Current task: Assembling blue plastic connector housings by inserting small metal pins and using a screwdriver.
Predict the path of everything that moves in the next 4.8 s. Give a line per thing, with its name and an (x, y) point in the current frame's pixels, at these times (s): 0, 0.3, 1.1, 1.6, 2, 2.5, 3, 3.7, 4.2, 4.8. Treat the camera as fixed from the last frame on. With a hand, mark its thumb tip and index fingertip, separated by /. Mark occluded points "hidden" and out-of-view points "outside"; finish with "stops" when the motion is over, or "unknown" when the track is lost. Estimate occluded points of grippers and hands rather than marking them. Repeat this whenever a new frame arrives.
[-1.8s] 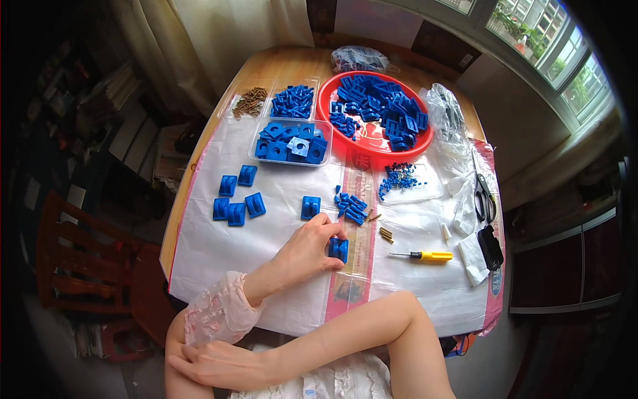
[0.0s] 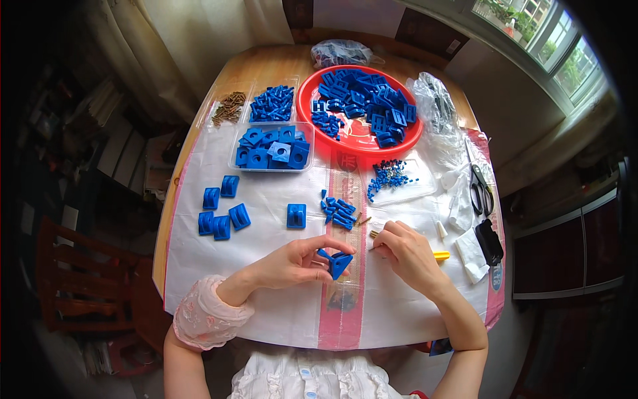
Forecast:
brass threaded pin: hidden (376, 244) (358, 260) hidden hidden hidden (358, 257) (370, 267) (366, 261) (344, 266)
left hand: (331, 281)/(351, 250) (331, 287)/(352, 258) (342, 280)/(352, 249) (345, 277)/(355, 254) (345, 272)/(352, 258) (342, 272)/(350, 257) (339, 255)/(350, 246) (325, 248)/(339, 246) (328, 252)/(341, 252) (327, 255)/(341, 251)
right hand: (382, 247)/(381, 246) (385, 249)/(386, 246) (370, 260)/(359, 257) (355, 269)/(356, 261) (354, 270)/(354, 261) (352, 270)/(355, 261) (358, 269)/(359, 255) (366, 276)/(366, 253) (365, 272)/(372, 250) (357, 280)/(347, 266)

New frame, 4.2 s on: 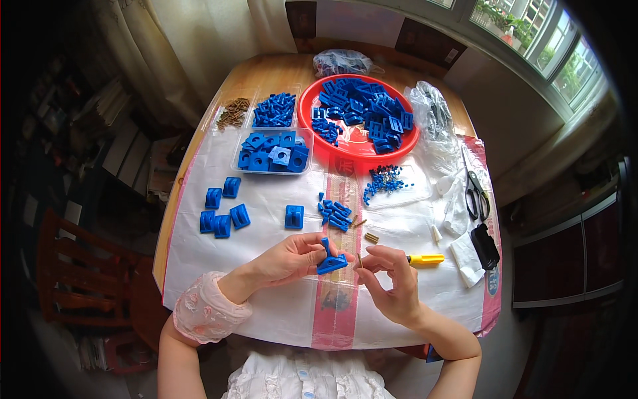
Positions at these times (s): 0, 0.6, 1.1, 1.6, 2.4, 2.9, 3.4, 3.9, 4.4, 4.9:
blue plastic connector housing: (330, 261) (331, 265) (331, 263) (332, 264) (342, 274) (340, 256) (340, 251) (349, 252) (358, 250) (369, 241)
brass threaded pin: (359, 260) (338, 265) (350, 265) (345, 269) hidden hidden hidden hidden hidden hidden
left hand: (322, 252)/(335, 251) (322, 255)/(335, 251) (325, 252)/(335, 249) (325, 254)/(336, 251) (337, 273)/(347, 267) (339, 262)/(342, 254) (342, 257)/(337, 252) (343, 260)/(346, 245) (304, 231)/(309, 225) (348, 206)/(350, 204)
right hand: (358, 272)/(365, 249) (350, 279)/(341, 265) (354, 272)/(354, 260) (352, 278)/(352, 272) (345, 280)/(356, 270) (348, 268)/(352, 259) (341, 270)/(350, 252) (350, 261)/(357, 251) (360, 258)/(366, 251) (371, 252)/(379, 242)

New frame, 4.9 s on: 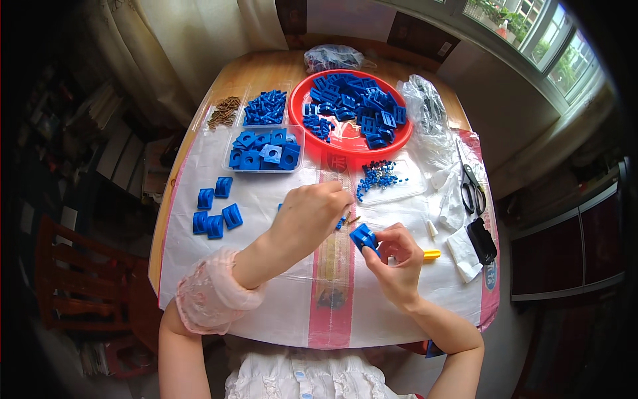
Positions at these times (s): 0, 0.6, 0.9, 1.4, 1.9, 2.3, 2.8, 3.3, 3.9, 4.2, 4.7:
blue plastic connector housing: (364, 238) (390, 226) (385, 227) (385, 227) (382, 230) (349, 248) (344, 249) (352, 243) (348, 249) stops
small silver nut: hidden hidden hidden hidden hidden (315, 240) (330, 248) (335, 255) (339, 252) (343, 255) (340, 257)
left hand: (342, 203)/(344, 201) (378, 174)/(380, 173) (379, 173)/(382, 170) (380, 173)/(384, 169) (341, 229)/(343, 219) (302, 246)/(310, 234) (324, 251)/(327, 246) (332, 256)/(336, 257) (332, 257)/(335, 248) (332, 262)/(340, 252) (334, 258)/(331, 252)
right hand: (366, 249)/(374, 239) (388, 240)/(400, 228) (384, 241)/(395, 228) (384, 242)/(395, 229) (381, 243)/(392, 230) (351, 258)/(358, 246) (346, 259)/(353, 248) (351, 255)/(361, 242) (348, 257)/(354, 249) (346, 261)/(351, 253) (346, 263)/(354, 249)

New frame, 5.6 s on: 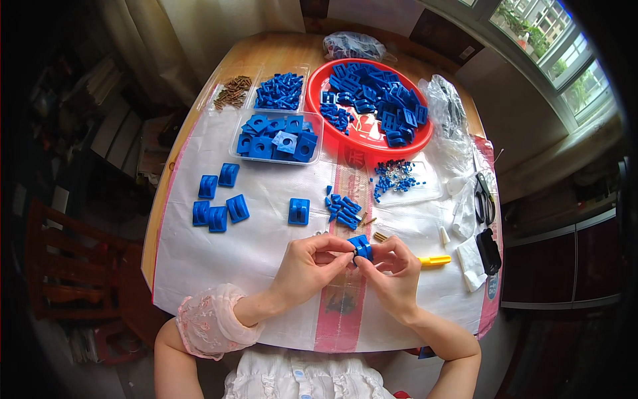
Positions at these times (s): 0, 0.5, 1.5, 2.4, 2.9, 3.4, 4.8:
blue plastic connector housing: (361, 248) (358, 249) (354, 259) (356, 262) (354, 260) (344, 248) (341, 248)
yellow-handled screwdriver: (423, 261) (423, 261) (423, 261) (423, 261) (423, 261) (419, 262) (400, 256)
brass threaded pin: hidden hidden (367, 262) (370, 262) (369, 262) (358, 248) (355, 248)
left hand: (348, 256)/(353, 249) (345, 258)/(349, 252) (344, 254)/(356, 246) (345, 254)/(354, 248) (343, 253)/(355, 246) (332, 242)/(346, 235) (329, 240)/(342, 235)
right hand: (359, 259)/(369, 253) (357, 262)/(367, 255) (367, 268)/(366, 259) (369, 266)/(370, 263) (373, 266)/(376, 255) (428, 273)/(430, 260) (408, 262)/(415, 253)

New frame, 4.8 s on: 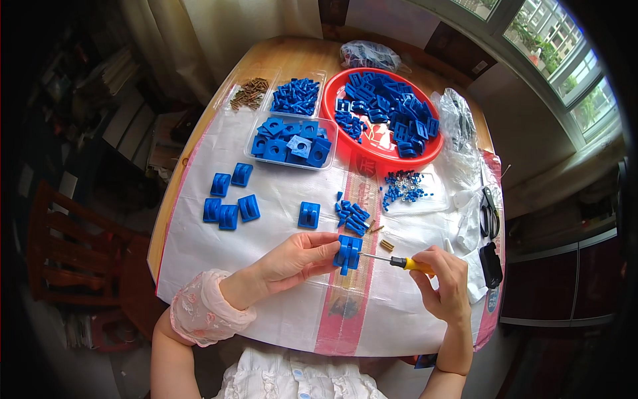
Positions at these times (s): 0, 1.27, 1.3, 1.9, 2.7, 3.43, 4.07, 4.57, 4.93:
right hand: (412, 270)/(420, 262) (394, 272)/(401, 259) (393, 273)/(400, 259) (393, 273)/(401, 262) (399, 271)/(408, 259) (395, 274)/(404, 264) (393, 274)/(406, 263) (395, 273)/(400, 255) (393, 274)/(404, 261)

